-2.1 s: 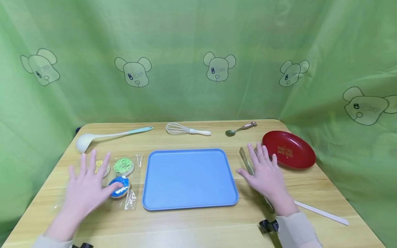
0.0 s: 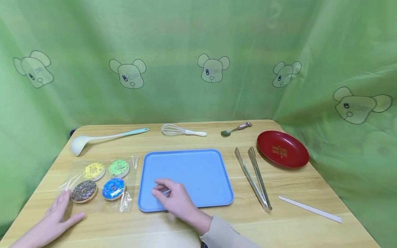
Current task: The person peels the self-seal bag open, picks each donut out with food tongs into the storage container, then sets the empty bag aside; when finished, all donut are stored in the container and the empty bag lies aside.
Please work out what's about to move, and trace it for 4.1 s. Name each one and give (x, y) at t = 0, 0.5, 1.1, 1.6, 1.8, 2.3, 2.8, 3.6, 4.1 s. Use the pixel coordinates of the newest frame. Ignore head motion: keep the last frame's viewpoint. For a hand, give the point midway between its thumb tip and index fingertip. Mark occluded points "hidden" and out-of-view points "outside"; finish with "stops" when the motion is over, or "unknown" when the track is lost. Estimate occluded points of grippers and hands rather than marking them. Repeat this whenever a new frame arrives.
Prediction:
right hand: (164, 185) (144, 196) (133, 203) (135, 208) (134, 209) (137, 204) (141, 198) (143, 194) (136, 195)

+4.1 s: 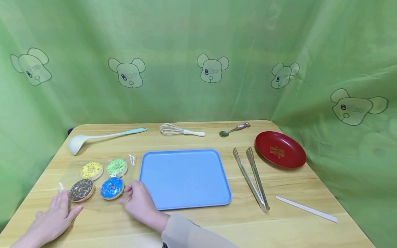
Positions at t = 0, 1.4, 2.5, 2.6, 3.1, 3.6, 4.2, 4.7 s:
right hand: (134, 195) (147, 188) (143, 186) (143, 185) (148, 183) (142, 179) (144, 174) (150, 174)

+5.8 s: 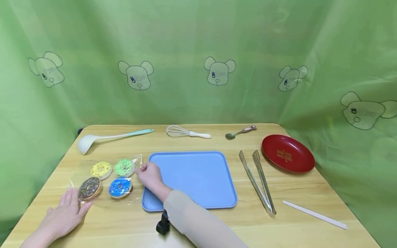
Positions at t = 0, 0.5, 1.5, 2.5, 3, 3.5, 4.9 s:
left hand: (94, 193) (95, 193) (95, 193) (95, 193) (93, 193) (88, 196) (138, 183)
right hand: (148, 171) (154, 170) (148, 166) (160, 163) (165, 163) (159, 164) (218, 153)

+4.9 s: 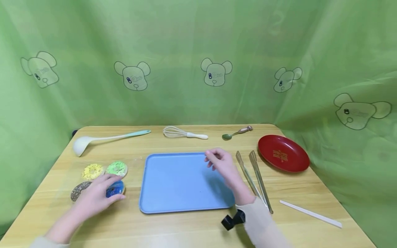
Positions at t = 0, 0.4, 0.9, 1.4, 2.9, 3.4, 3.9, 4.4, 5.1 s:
metal food tongs: (256, 182) (256, 182) (256, 182) (256, 182) (233, 164) (207, 164) (182, 171) (167, 177) (148, 186)
left hand: (135, 184) (137, 184) (135, 184) (134, 180) (126, 173) stops
right hand: (215, 153) (242, 156) (259, 168) (267, 176) (248, 169) (224, 169) (202, 175) (187, 179) (170, 186)

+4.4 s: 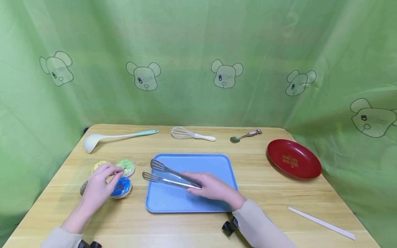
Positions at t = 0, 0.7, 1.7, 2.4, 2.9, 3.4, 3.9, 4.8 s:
metal food tongs: (174, 177) (155, 186) (151, 186) (166, 181) (187, 178) (211, 174) (234, 176) (240, 178)
blue frosted donut: (121, 187) (121, 187) (118, 188) (133, 179) (155, 172) (180, 164) (204, 163) (210, 165)
right hand: (194, 180) (177, 187) (174, 186) (188, 182) (208, 179) (231, 179) (254, 182) (260, 185)

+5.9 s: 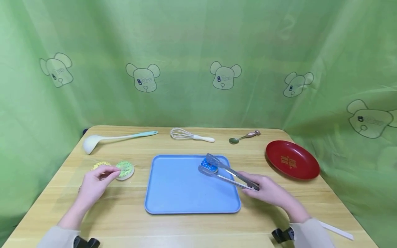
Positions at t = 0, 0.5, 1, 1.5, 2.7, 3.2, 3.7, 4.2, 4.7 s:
metal food tongs: (229, 174) (213, 172) (186, 174) (161, 182) (146, 180) (145, 181) (149, 184) (165, 188) (189, 187)
green frosted donut: (125, 170) (125, 170) (125, 170) (125, 170) (125, 170) (124, 170) (126, 173) (138, 177) (159, 174)
right hand: (249, 180) (232, 177) (207, 179) (181, 183) (164, 183) (165, 184) (169, 186) (186, 190) (211, 190)

